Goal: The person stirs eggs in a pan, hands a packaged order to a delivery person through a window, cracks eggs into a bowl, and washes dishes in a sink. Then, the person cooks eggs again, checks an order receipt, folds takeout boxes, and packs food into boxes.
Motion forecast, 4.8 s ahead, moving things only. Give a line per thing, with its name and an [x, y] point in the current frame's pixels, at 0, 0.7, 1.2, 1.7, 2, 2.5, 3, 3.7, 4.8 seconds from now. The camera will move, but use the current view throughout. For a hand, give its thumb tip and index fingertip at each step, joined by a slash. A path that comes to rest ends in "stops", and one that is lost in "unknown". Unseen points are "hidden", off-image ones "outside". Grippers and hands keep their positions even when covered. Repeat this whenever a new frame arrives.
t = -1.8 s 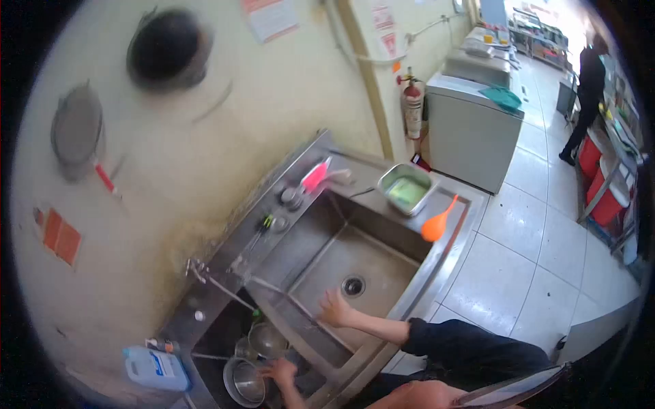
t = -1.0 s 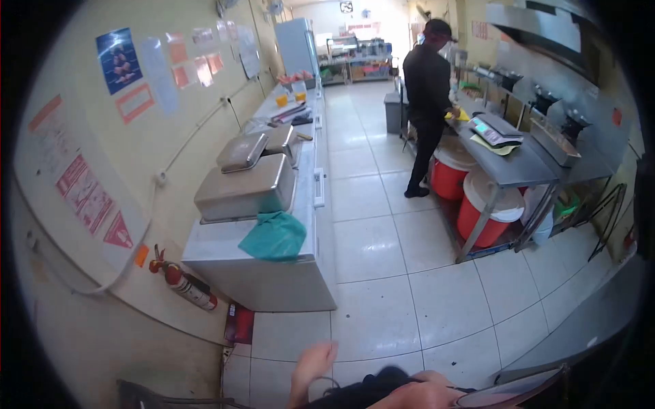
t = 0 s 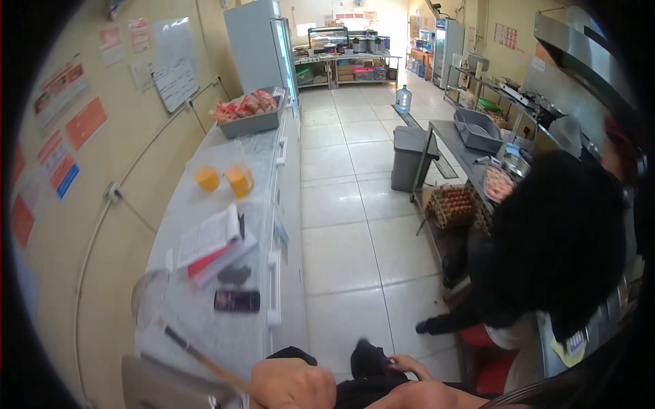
left hand: outside/[325, 408] [324, 150]/[321, 151] [361, 114]/[360, 116] [398, 93]/[397, 93] [432, 75]/[432, 75] [449, 40]/[450, 39] [473, 45]/[473, 44] [493, 58]/[492, 58] [506, 78]/[507, 80]
right hand: [388, 366]/[386, 358] [352, 127]/[350, 127] [362, 76]/[360, 80] [396, 60]/[396, 63] [419, 64]/[418, 66] [463, 46]/[464, 46] [484, 51]/[485, 50] [510, 78]/[512, 77] [518, 81]/[519, 82]

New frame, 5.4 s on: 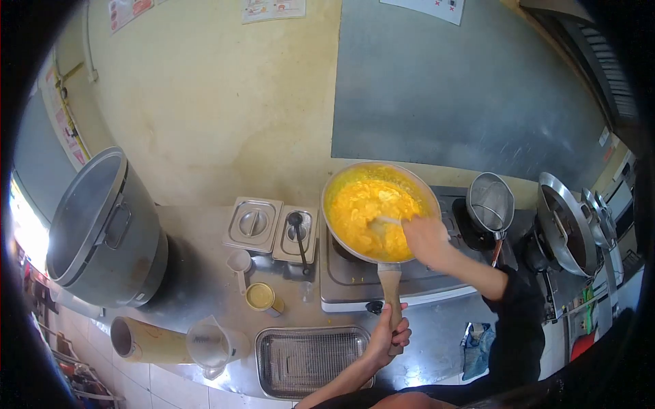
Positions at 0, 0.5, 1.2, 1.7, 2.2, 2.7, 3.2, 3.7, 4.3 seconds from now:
white spatula: [395, 221] [402, 219] [428, 186] [373, 193] [417, 173] [403, 205] [388, 246] [401, 188] [370, 224]
left hand: [388, 304]/[410, 307] [387, 297]/[408, 300] [384, 303]/[403, 305] [380, 303]/[395, 309] [384, 307]/[398, 311] [372, 302]/[388, 309] [383, 309]/[397, 310] [379, 309]/[394, 310] [388, 309]/[400, 310]
right hand: [414, 235]/[417, 233] [426, 221]/[426, 219] [442, 191]/[442, 189] [396, 182]/[384, 182] [433, 174]/[428, 169] [415, 196]/[403, 201] [417, 254]/[418, 253] [411, 200]/[412, 200] [395, 232]/[392, 228]

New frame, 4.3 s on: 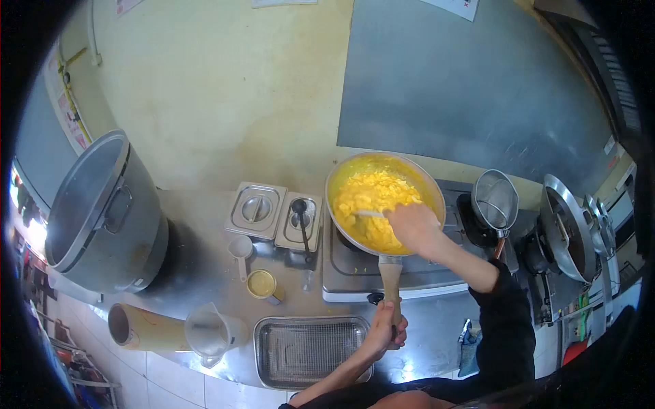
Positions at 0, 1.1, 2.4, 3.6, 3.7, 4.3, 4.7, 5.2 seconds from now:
frying pan of scrambled eggs: [385, 206] [389, 205] [387, 202] [395, 196] [396, 196] [381, 205] [383, 203] [396, 208]
white spatula: [377, 214] [409, 177] [425, 219] [405, 193] [434, 202] [390, 182] [431, 249] [419, 182]
left hand: [392, 302]/[403, 303] [391, 299]/[403, 300] [391, 296]/[404, 296] [384, 297]/[393, 292] [384, 295]/[394, 292] [389, 300]/[396, 300] [397, 299]/[402, 301] [399, 301]/[404, 304]
right hand: [402, 223]/[398, 219] [425, 181]/[428, 183] [450, 220]/[446, 218] [419, 184]/[405, 187] [447, 196]/[435, 196] [405, 183]/[408, 185] [455, 244]/[458, 242] [424, 183]/[426, 185]

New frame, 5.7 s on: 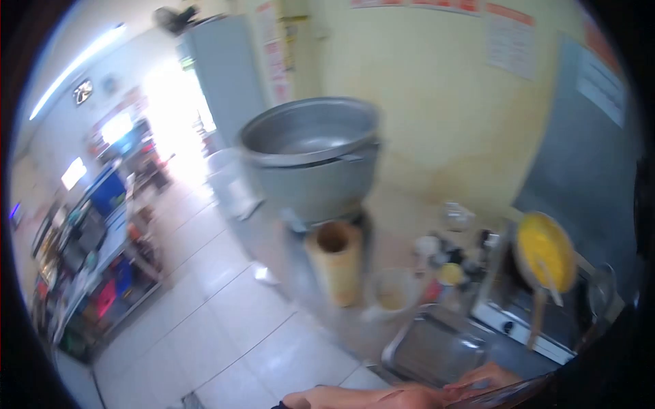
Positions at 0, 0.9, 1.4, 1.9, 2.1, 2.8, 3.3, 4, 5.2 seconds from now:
left hand: outside/[465, 377] [136, 202]/[138, 200] [118, 155]/[115, 149] [133, 145]/[130, 144] [142, 158]/[140, 160] [133, 148]/[134, 149] [124, 145]/[125, 146] [113, 163]/[113, 163] [111, 157]/[111, 158]
right hand: [460, 396]/[447, 385] [163, 225]/[161, 227] [212, 218]/[215, 220] [175, 177]/[175, 178] [160, 167]/[160, 168] [135, 160]/[134, 161] [132, 153]/[132, 154] [112, 161]/[111, 161] [114, 156]/[114, 158]

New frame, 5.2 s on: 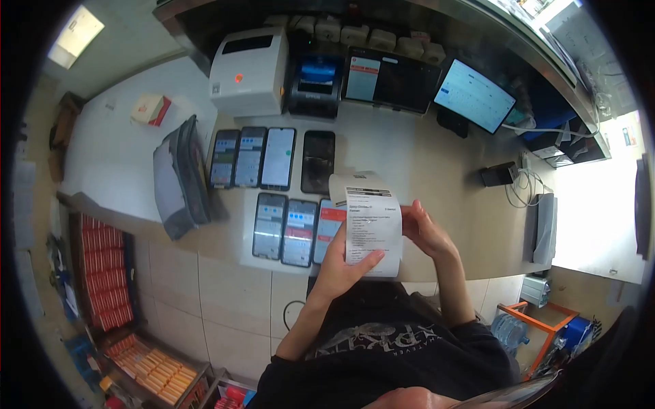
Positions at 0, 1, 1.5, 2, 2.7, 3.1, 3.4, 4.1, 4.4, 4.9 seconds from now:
printed order receipt: [370, 225] [441, 288] [437, 279] [432, 289] [418, 306] [381, 272] [328, 201] [317, 148] [308, 172] [323, 267]
left hand: [383, 252]/[370, 220] [427, 326]/[426, 313] [429, 327]/[427, 314] [413, 325]/[407, 303] [405, 279]/[392, 253] [367, 263]/[362, 237] [331, 212]/[330, 190] [313, 174]/[310, 145] [300, 180]/[305, 167] [309, 269]/[296, 227]
right hand: [411, 200]/[390, 207] [441, 224]/[429, 198] unknown

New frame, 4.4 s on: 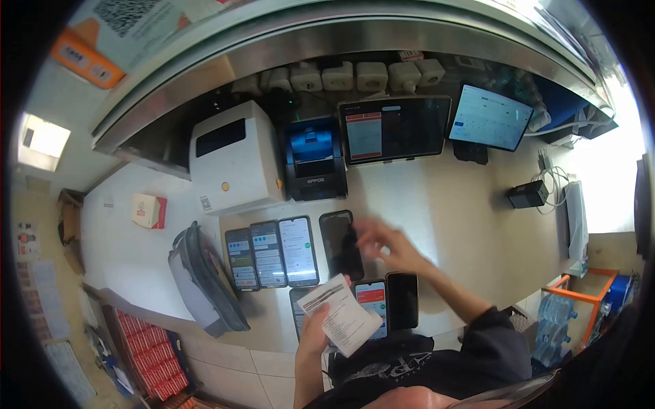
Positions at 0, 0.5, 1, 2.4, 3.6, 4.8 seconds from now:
printed order receipt: [340, 315] [367, 383] outside outside outside outside
left hand: [332, 306]/[332, 281] [362, 390]/[340, 353] outside outside outside outside
right hand: [370, 249]/[364, 220] [378, 381]/[369, 371] outside [163, 403]/[162, 402] outside outside

